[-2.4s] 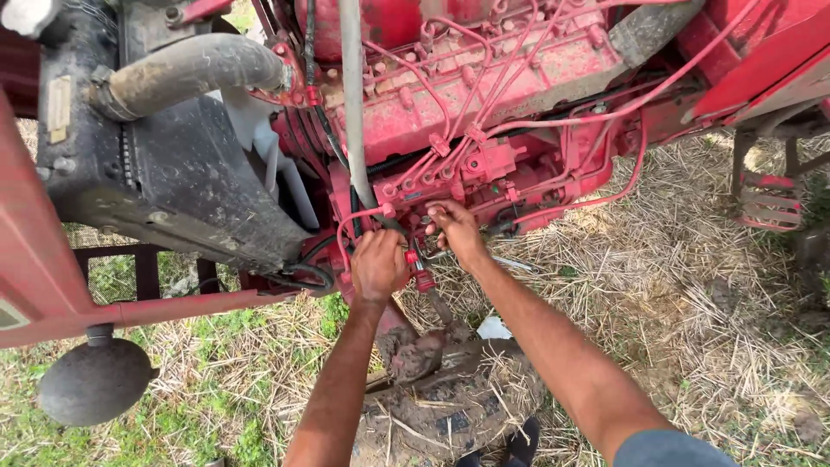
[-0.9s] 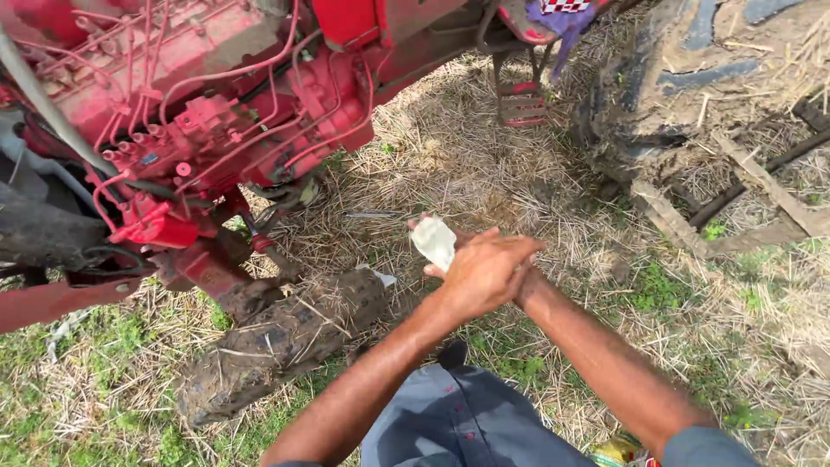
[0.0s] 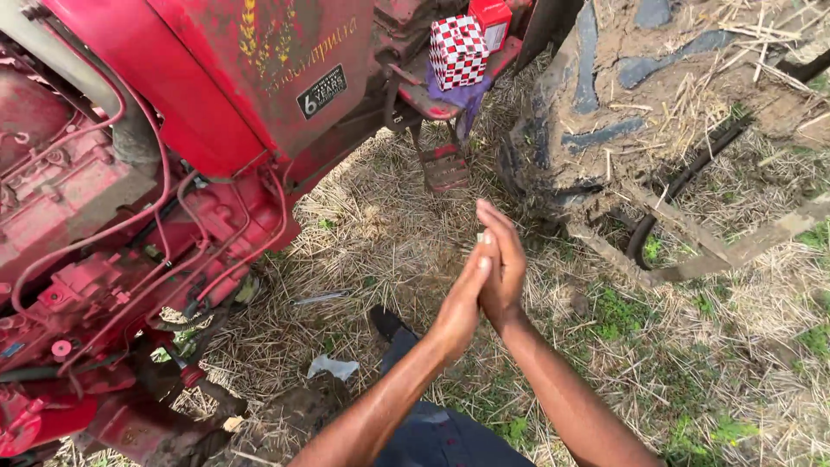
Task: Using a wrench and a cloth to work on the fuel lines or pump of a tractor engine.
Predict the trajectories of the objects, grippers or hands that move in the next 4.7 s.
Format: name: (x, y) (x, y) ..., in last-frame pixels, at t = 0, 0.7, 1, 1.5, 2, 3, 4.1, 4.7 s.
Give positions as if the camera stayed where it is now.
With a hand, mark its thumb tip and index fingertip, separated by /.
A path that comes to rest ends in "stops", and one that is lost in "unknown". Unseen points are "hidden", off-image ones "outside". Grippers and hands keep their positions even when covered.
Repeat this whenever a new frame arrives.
small dirty white rag: (484, 239) (334, 11) outside hidden hidden hidden hidden hidden
left hand: (473, 252)/(484, 230) outside outside unknown
right hand: (478, 233)/(473, 204) outside outside outside outside (393, 21)/(388, 31) outside outside

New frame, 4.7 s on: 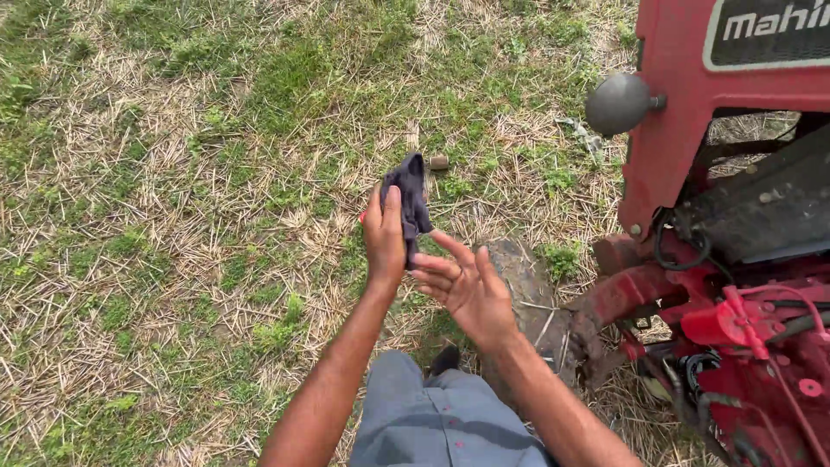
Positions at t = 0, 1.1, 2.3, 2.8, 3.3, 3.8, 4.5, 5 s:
dark purple ribbed cloth: (410, 201) outside outside outside outside outside outside outside
left hand: (396, 194)/(403, 179) outside outside outside outside outside outside outside
right hand: (486, 249)/(437, 234) outside outside outside outside outside outside outside

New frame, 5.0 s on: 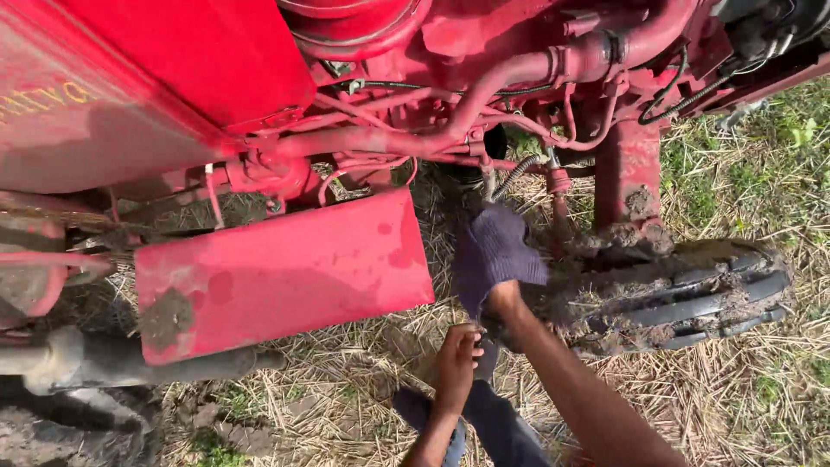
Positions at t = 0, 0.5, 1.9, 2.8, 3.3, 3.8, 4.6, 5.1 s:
dark purple ribbed cloth: (493, 256) (497, 158) hidden (464, 173) (465, 192) (470, 185) (483, 195) (475, 218)
left hand: (470, 338)/(475, 332) (487, 270)/(490, 265) (452, 260)/(449, 250) (432, 250)/(436, 250) (435, 246)/(440, 246) (447, 254)/(454, 250) (461, 256)/(469, 254) (467, 292)/(472, 287)
right hand: (480, 251)/(476, 246) (456, 173)/(464, 161) unknown

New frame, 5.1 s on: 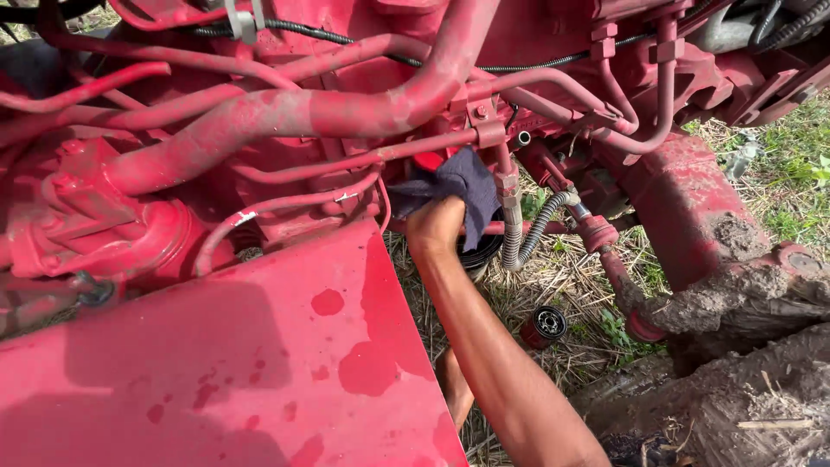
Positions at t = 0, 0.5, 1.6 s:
left hand: (470, 343)/(477, 336) outside (554, 421)/(570, 421)
right hand: (486, 172)/(466, 148) (462, 176)/(444, 157) (450, 190)/(460, 194)

